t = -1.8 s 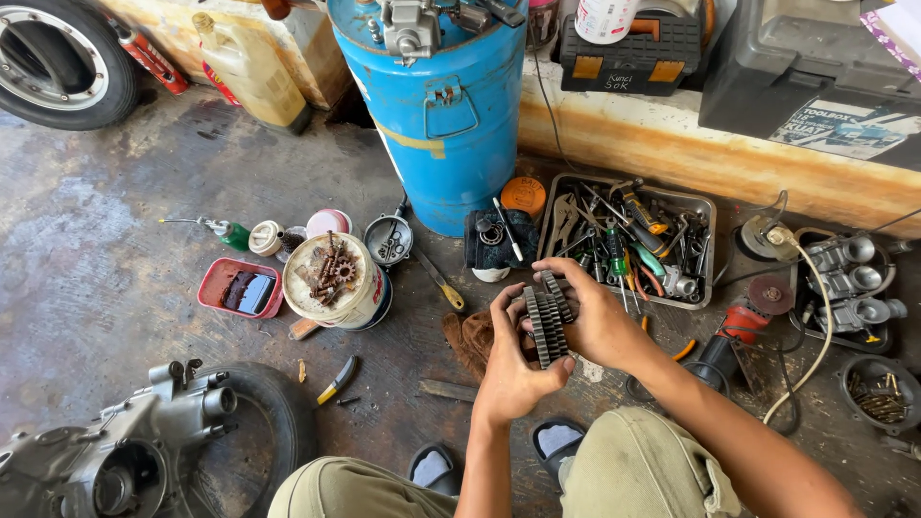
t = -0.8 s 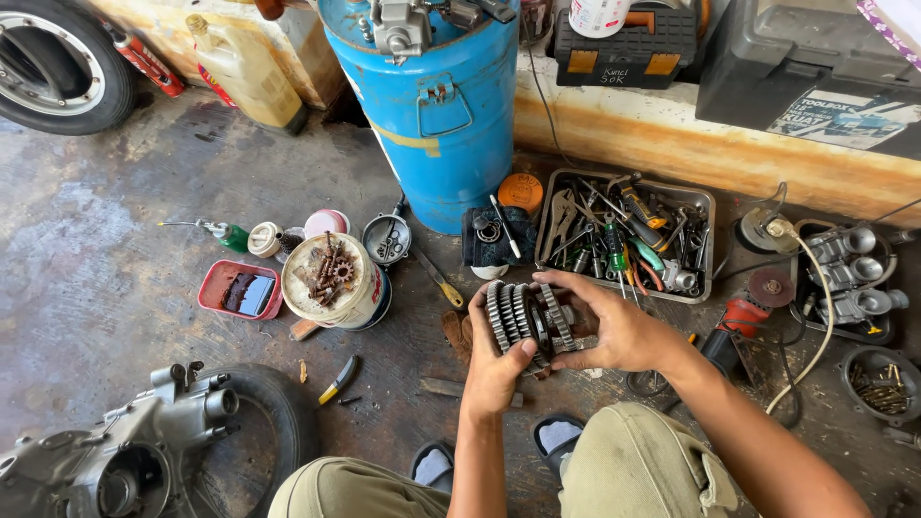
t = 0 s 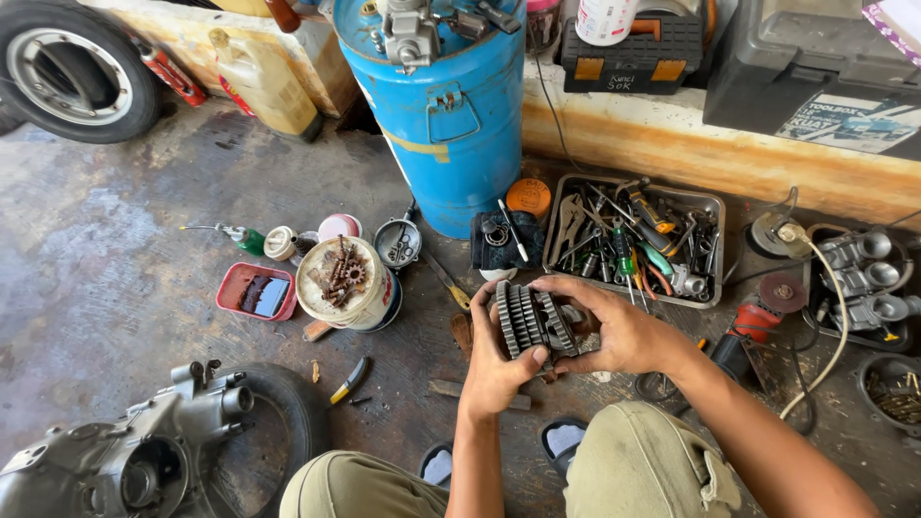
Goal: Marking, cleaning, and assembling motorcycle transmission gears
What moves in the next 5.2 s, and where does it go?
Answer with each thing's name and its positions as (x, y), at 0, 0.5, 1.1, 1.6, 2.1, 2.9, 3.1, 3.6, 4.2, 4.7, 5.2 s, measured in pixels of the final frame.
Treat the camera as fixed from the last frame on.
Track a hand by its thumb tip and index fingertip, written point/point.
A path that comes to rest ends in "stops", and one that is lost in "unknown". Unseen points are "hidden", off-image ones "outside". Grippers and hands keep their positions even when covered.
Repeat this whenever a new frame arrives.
stack of steel ring gears: (522, 321) (501, 294) (480, 297) (482, 309) (475, 324) (471, 332) (469, 336) (476, 338) (494, 341) (504, 342) (505, 339)
small steel ring gear: (557, 324) (566, 271) hidden hidden hidden hidden hidden hidden hidden hidden hidden
left hand: (544, 353)/(500, 280) (533, 335)/(474, 256) (503, 336)/(445, 254) (507, 352)/(450, 265) (488, 374)/(453, 269) (444, 357)/(476, 321) (439, 355)/(475, 317) (449, 349)/(486, 316) (495, 379)/(477, 283) (516, 381)/(483, 286) (521, 377)/(483, 287)
right hand: (561, 375)/(541, 286) (553, 322)/(578, 248) (520, 320)/(507, 256) (510, 370)/(494, 268) (483, 389)/(483, 273) (453, 404)/(478, 288) (470, 412)/(474, 288) (464, 417)/(471, 303) (508, 406)/(496, 290) (518, 407)/(508, 292) (519, 414)/(502, 289)

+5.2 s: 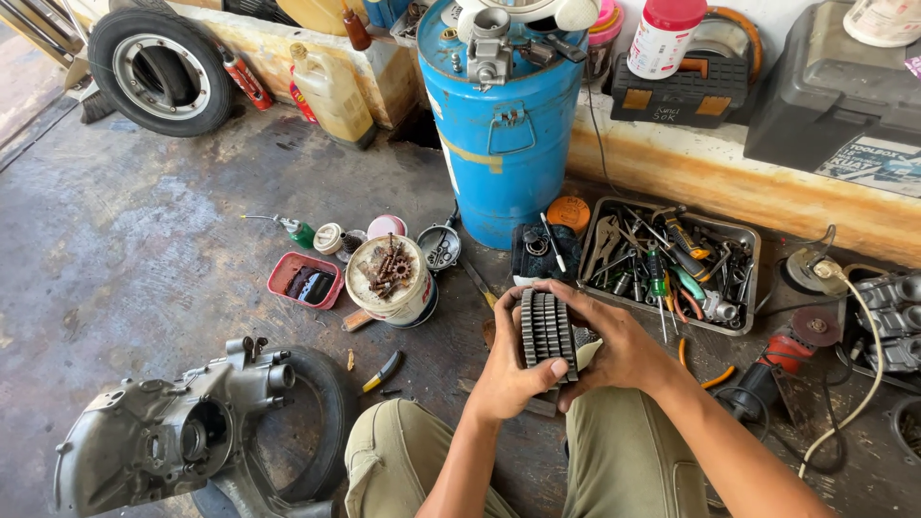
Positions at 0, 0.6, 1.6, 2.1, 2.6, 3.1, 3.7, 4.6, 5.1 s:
stack of steel ring gears: (547, 334) (543, 332) (556, 328) (541, 327) (534, 328) (521, 325) (520, 321) (525, 302) (540, 294)
left hand: (563, 367)/(528, 286) (562, 367)/(519, 288) (576, 355)/(519, 288) (564, 345)/(518, 284) (558, 335)/(507, 294) (518, 320)/(497, 296) (548, 318)/(491, 299) (492, 304)/(480, 298) (527, 310)/(487, 291)
right hand: (553, 407)/(548, 287) (549, 396)/(539, 292) (555, 393)/(552, 285) (550, 391)/(535, 283) (572, 392)/(526, 285) (561, 375)/(523, 298) (558, 365)/(522, 303) (541, 335)/(533, 286) (566, 312)/(545, 281)

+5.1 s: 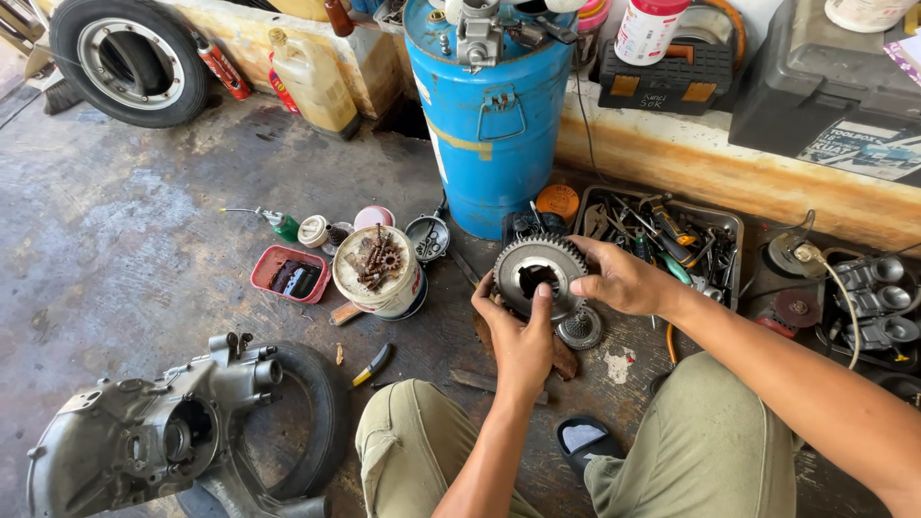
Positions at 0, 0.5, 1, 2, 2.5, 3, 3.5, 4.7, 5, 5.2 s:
stack of steel ring gears: (540, 276) (540, 278) (535, 279) (526, 320) (527, 300) (534, 280) (540, 303) (551, 326) (526, 313) (527, 310)
left hand: (526, 293)/(485, 275) (527, 287)/(502, 273) (522, 286)/(497, 275) (518, 292)/(501, 271) (523, 296)/(501, 278) (524, 293)/(504, 267) (539, 294)/(515, 265) (509, 308)/(537, 288) (503, 312)/(516, 292) (501, 305)/(517, 284)
right hand: (567, 292)/(543, 263) (557, 267)/(547, 234) (548, 265)/(545, 227) (550, 337)/(538, 303) (536, 309)/(518, 300) (540, 316)/(533, 293) (553, 330)/(551, 302) (563, 360)/(556, 319) (561, 307)/(550, 292) (548, 300)/(542, 285)

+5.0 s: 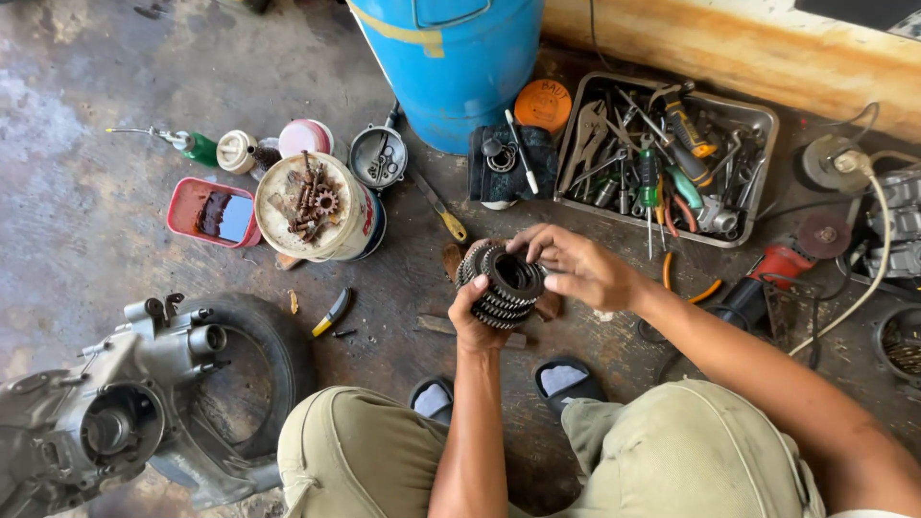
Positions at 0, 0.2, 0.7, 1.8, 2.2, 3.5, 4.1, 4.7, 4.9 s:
stack of steel ring gears: (501, 285) (502, 279) (486, 283) (480, 299) (493, 297) (474, 309) (466, 310) stops
cluster gear shaft with large gear: hidden hidden (560, 256) (601, 256) (599, 278) (570, 320) (587, 298) (592, 285) (597, 283)
left hand: (475, 279)/(491, 249) (473, 272)/(492, 239) (446, 277)/(472, 235) (442, 295)/(463, 262) (451, 300)/(468, 266) (449, 316)/(453, 278) (439, 313)/(445, 271) stops
right hand: (541, 287)/(528, 266) (525, 275)/(518, 255) (567, 264)/(575, 233) (620, 238)/(611, 244) (628, 242)/(594, 250) (567, 288)/(544, 296) (602, 254)/(568, 274) (616, 250)/(578, 265) (618, 250)/(577, 264)

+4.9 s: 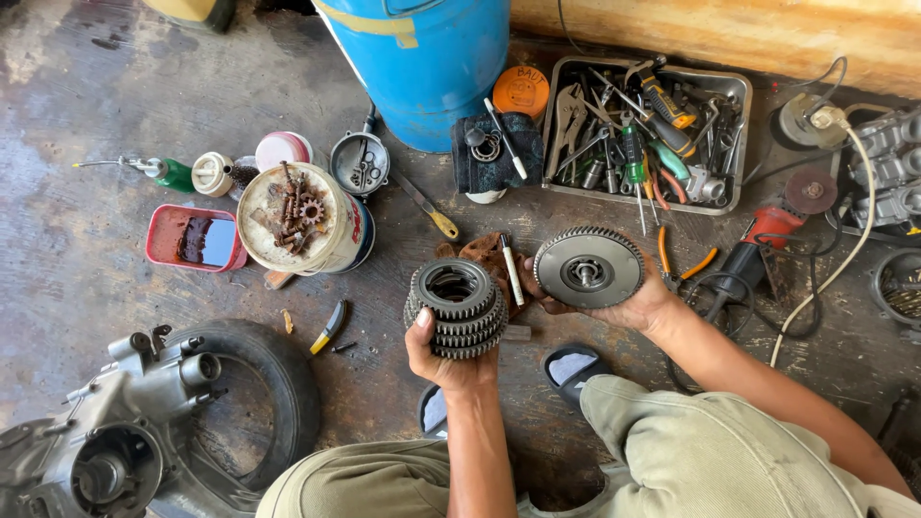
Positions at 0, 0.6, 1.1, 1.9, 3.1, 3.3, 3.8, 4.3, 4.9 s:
cluster gear shaft with large gear: (589, 269) (590, 265) (590, 262) (586, 269) (573, 280) stops
left hand: (428, 317)/(430, 274) (429, 317)/(431, 276) (431, 317)/(431, 276) (435, 315)/(438, 274) (428, 318)/(432, 282) (414, 325)/(419, 290) (399, 328)/(405, 292) stops
right hand: (606, 232)/(566, 251) (603, 229)/(558, 247) (607, 229)/(557, 244) (610, 241)/(570, 236) (569, 301)/(583, 261) (569, 309)/(586, 272) (571, 306)/(591, 276) stops

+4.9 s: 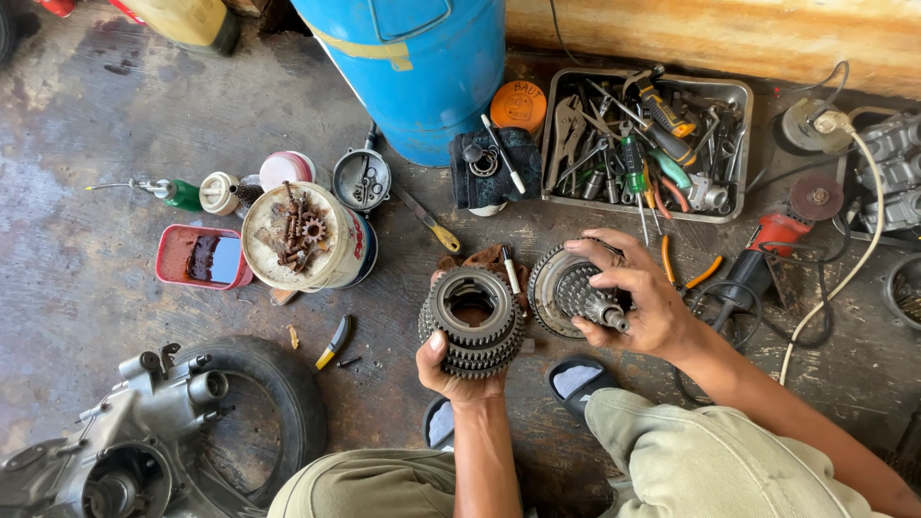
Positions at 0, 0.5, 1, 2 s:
cluster gear shaft with large gear: (577, 292) (587, 289) (590, 290) (607, 290)
left hand: (401, 339)/(408, 300) (430, 333)/(435, 290) (452, 334)/(455, 282) (453, 335)/(458, 282)
right hand: (572, 318)/(593, 283) (584, 313)/(596, 270) (586, 316)/(601, 274) (601, 303)/(612, 269)

